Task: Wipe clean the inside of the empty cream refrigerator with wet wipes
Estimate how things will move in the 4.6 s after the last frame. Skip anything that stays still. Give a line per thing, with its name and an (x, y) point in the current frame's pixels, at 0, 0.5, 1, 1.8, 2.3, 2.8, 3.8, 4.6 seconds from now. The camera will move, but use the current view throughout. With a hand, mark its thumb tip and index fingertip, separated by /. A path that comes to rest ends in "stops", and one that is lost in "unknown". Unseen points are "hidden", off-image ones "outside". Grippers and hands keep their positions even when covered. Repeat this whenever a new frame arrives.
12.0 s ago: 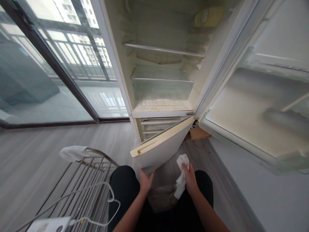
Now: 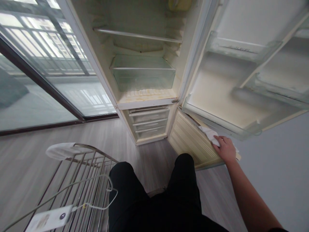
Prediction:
white wet wipe: (211, 135) (212, 135) (211, 135) (211, 135) (211, 135) (211, 136) (211, 135) (154, 159)
right hand: (214, 143)/(214, 136) (213, 143)/(215, 136) (213, 143)/(214, 136) (213, 142)/(215, 136) (214, 142)/(215, 137) (214, 142)/(215, 136) (214, 143)/(215, 136) (161, 149)/(162, 159)

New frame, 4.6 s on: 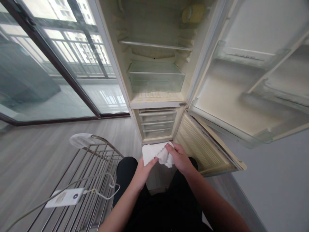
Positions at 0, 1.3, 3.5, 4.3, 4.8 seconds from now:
white wet wipe: (157, 154) (163, 147) (158, 119) (159, 136) (160, 131)
white plastic freezer drawer: (158, 116) (158, 116) (156, 116) (156, 122) (157, 121)
right hand: (165, 144)/(164, 155) (163, 159)/(161, 159) (163, 117)/(161, 116) (164, 132)/(164, 132) (165, 126)/(165, 127)

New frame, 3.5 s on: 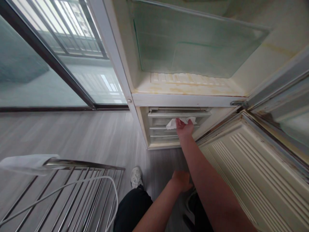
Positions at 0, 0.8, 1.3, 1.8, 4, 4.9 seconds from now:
white wet wipe: (180, 122) (186, 157) (188, 149) (191, 149) hidden (180, 137)
white plastic freezer drawer: (178, 118) (181, 132) (182, 128) (182, 128) (179, 126) (179, 126)
right hand: (189, 120)/(185, 118) (196, 152)/(194, 151) (198, 141)/(196, 141) (197, 143)/(196, 143) unknown

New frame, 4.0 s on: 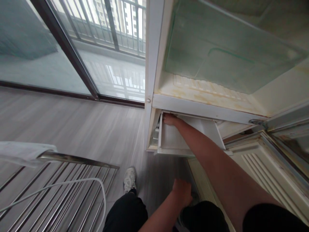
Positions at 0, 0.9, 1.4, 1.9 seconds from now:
white wet wipe: hidden (187, 146) (187, 131) (188, 120)

